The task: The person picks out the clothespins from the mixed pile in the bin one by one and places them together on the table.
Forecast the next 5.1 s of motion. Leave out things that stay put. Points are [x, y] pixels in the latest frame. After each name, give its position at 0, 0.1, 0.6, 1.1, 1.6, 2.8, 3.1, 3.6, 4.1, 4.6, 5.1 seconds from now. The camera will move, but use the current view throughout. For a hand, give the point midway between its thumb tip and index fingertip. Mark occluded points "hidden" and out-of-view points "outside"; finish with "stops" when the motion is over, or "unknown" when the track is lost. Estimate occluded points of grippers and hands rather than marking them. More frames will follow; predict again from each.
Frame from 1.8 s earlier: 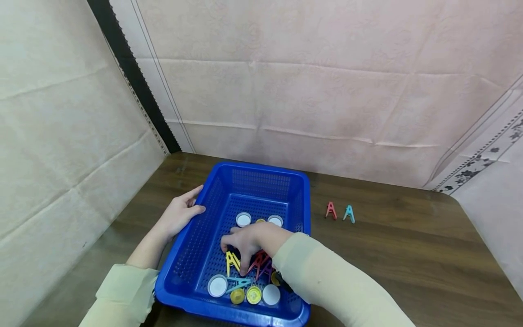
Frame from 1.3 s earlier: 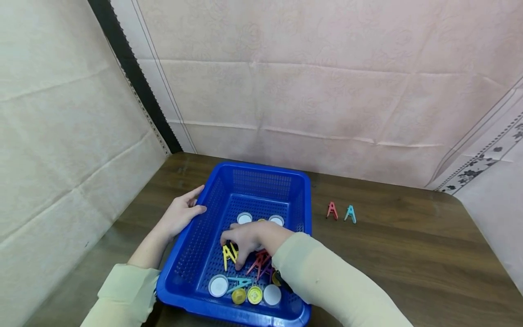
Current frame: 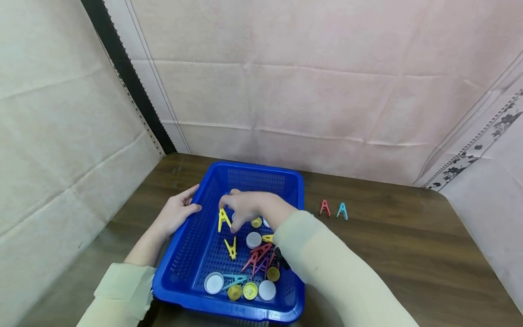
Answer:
yellow clothespin: [223, 219] [226, 213] [255, 202] [289, 192] [317, 195] [363, 209] [362, 211] stops
right hand: [223, 220] [225, 215] [253, 203] [288, 193] [317, 197] [361, 212] [361, 214] [360, 215] [361, 211] [354, 202] [322, 188]

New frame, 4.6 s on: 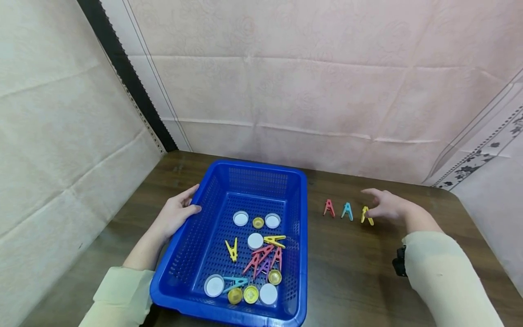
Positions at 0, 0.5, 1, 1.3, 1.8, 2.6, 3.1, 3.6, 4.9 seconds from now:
right hand: [360, 203] [326, 188] [287, 194] [272, 199] [242, 197] [222, 214] [224, 238] [227, 250] [228, 247]

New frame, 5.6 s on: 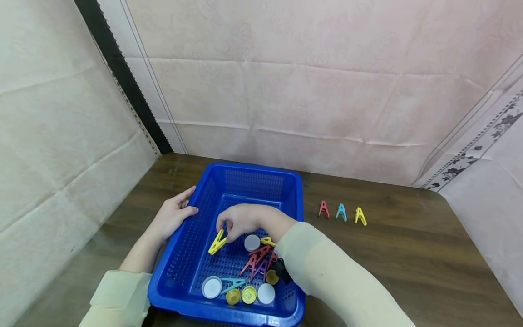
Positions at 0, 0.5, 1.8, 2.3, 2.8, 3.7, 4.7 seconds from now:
yellow clothespin: [217, 243] [237, 213] [307, 195] [346, 197] [368, 209] [382, 216] [379, 218]
right hand: [221, 238] [241, 210] [313, 195] [350, 198] [372, 213] [386, 223] [384, 221]

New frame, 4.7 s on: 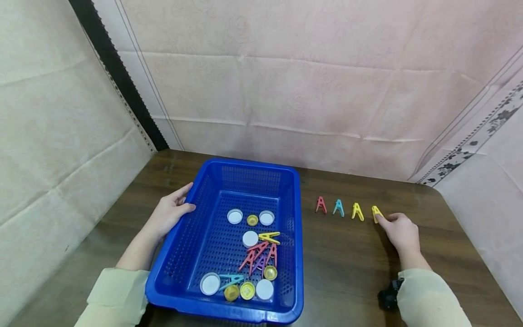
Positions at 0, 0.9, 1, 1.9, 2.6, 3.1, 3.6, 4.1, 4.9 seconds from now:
right hand: [381, 217] [350, 181] [343, 179] [297, 181] [264, 197] [246, 216] [244, 230] [247, 239] [252, 242]

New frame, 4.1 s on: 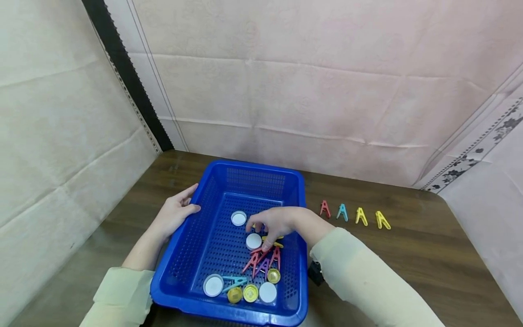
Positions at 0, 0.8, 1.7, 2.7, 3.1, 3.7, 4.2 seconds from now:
yellow clothespin: [274, 242] [271, 245] [257, 241] [260, 228] [281, 224] [314, 219] [326, 224]
right hand: [251, 241] [255, 244] [244, 234] [247, 219] [268, 217] [302, 210] [317, 214]

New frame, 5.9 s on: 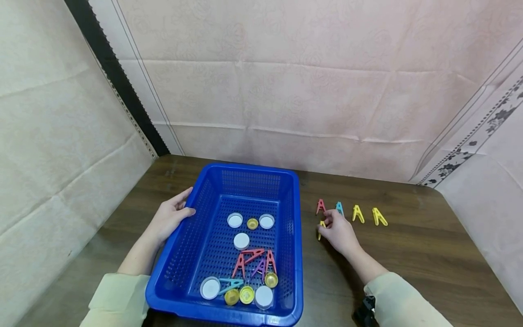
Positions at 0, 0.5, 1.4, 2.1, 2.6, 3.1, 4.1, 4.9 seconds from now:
right hand: [320, 221] [320, 219] [310, 192] [278, 199] [251, 223] [234, 247] [238, 265] [237, 270]

